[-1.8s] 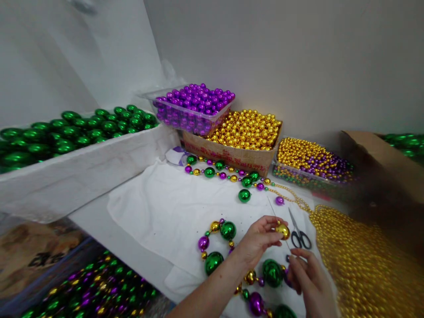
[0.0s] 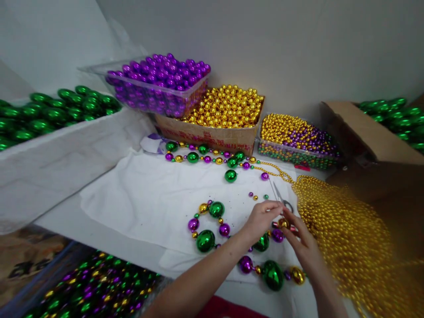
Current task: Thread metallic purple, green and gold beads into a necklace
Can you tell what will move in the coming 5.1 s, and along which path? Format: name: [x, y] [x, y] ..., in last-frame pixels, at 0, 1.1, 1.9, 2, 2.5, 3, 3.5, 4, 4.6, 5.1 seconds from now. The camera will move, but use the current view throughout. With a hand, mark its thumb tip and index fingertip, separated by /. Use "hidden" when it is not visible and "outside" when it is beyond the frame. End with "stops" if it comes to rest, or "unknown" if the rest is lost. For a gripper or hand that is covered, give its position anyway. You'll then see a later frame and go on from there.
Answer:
long beading needle: [277, 194] [265, 213] [261, 212] [261, 212] [261, 212] [267, 206] [282, 192] [290, 203] hidden hidden
medium gold bead: [284, 224] hidden hidden hidden hidden hidden [275, 233] [284, 224] [280, 227] [279, 222]
small purple bead: [250, 194] [253, 191] [248, 190] [248, 190] [249, 190] [265, 208] [278, 215] [293, 225] [294, 228] [292, 224]
left hand: [284, 209]/[290, 212] [252, 192]/[253, 189] [247, 191]/[247, 187] [246, 190]/[247, 186] [247, 191]/[247, 187] [266, 202]/[265, 202] [285, 210]/[285, 212] [287, 227]/[290, 213] [295, 237]/[290, 229] [289, 231]/[286, 226]
right hand: [283, 227]/[283, 213] [280, 233]/[273, 224] [277, 239]/[271, 231] [277, 240]/[270, 231] [278, 239]/[272, 231] [272, 222]/[271, 222] [276, 220]/[272, 219] [306, 209]/[301, 208] [333, 213]/[333, 213] [347, 215]/[346, 216]

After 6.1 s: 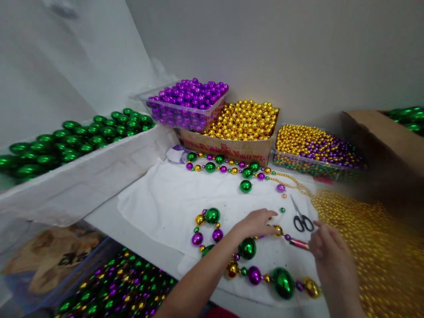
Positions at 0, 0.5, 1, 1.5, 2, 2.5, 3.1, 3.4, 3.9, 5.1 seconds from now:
long beading needle: hidden [308, 215] [288, 220] [272, 231] [273, 230] [274, 229] [279, 225] [280, 221] [306, 190] hidden
large green bead: [246, 186] [250, 186] [258, 199] [253, 198] [257, 198] [263, 200] [275, 213] [279, 222] [293, 237] [290, 233]
left hand: [280, 232]/[278, 216] [256, 191]/[253, 181] [251, 188]/[263, 197] [244, 187]/[254, 194] [249, 189]/[258, 193] [254, 192]/[264, 191] [267, 202]/[275, 202] [275, 204]/[281, 208] [311, 205]/[324, 213] [295, 245]/[298, 232]
right hand: [322, 227]/[317, 225] [319, 236]/[315, 231] [298, 247]/[294, 246] [287, 256]/[283, 261] [285, 255]/[281, 257] [284, 251]/[279, 248] [281, 239]/[280, 239] [285, 235]/[289, 226] [303, 231]/[298, 230] [374, 229]/[370, 230]

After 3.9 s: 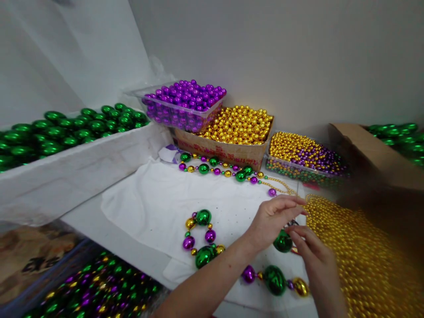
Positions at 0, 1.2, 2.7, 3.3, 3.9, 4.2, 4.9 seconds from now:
long beading needle: [297, 194] hidden hidden [324, 222] [316, 226] [312, 228] [302, 232]
large green bead: [283, 240] [280, 237] [263, 228] stops
left hand: [300, 208]/[312, 217] [284, 248]/[287, 236] [246, 228]/[253, 213] [254, 213]/[255, 207] [273, 213]/[274, 212] [274, 216]/[277, 208] [275, 202]/[281, 202]
right hand: [292, 234]/[287, 233] [355, 233]/[352, 234] [363, 245]/[358, 242] [320, 246]/[315, 246] unknown

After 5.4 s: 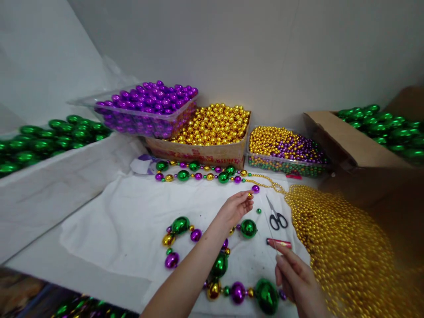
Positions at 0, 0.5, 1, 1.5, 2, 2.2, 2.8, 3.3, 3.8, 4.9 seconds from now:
long beading needle: [269, 229] [254, 240] [247, 232] [253, 233] [280, 225] [278, 218] [255, 231] [249, 234] [253, 237] [251, 207]
small gold bead: [250, 195] [238, 200] [234, 200] [248, 216] [282, 242] [281, 242] [263, 252] [259, 256] [260, 252] [269, 238]
medium purple bead: [256, 189] [256, 189] [256, 189] [256, 189] [255, 189] [252, 192] [243, 200] [236, 202] [242, 208] [260, 232]
left hand: [249, 196]/[254, 195] [235, 201]/[238, 196] [232, 203]/[236, 196] [247, 221]/[249, 217] [256, 193]/[259, 188] [258, 194]/[263, 190] [239, 198]/[245, 199] [233, 199]/[240, 201] [238, 204]/[245, 200] [259, 212]/[265, 214]
right hand: [278, 255]/[270, 245] [263, 267]/[257, 256] [261, 268]/[255, 259] [258, 256]/[253, 254] [283, 253]/[277, 251] [282, 251]/[274, 252] [265, 261]/[261, 266] [259, 267]/[256, 271] [259, 264]/[255, 267] [269, 245]/[272, 234]

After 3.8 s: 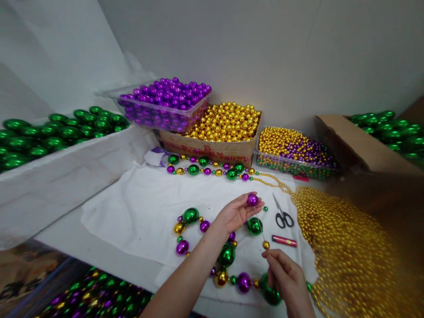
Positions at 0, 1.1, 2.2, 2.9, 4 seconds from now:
long beading needle: [261, 230] [260, 201] [285, 226] [269, 235] [275, 193]
small gold bead: [266, 245] [276, 233] [265, 243] [265, 243] hidden
medium purple bead: [252, 201] [272, 222] [276, 241] stops
small green bead: [266, 208] hidden [265, 200] [251, 195] hidden
left hand: [248, 198]/[255, 194] [269, 205]/[274, 208] [268, 202]/[267, 202] [250, 196]/[255, 193] [280, 199]/[287, 204]
right hand: [267, 253]/[262, 257] [277, 237]/[279, 228] [292, 243]/[288, 248] [279, 252]/[275, 258] [280, 218]/[276, 209]

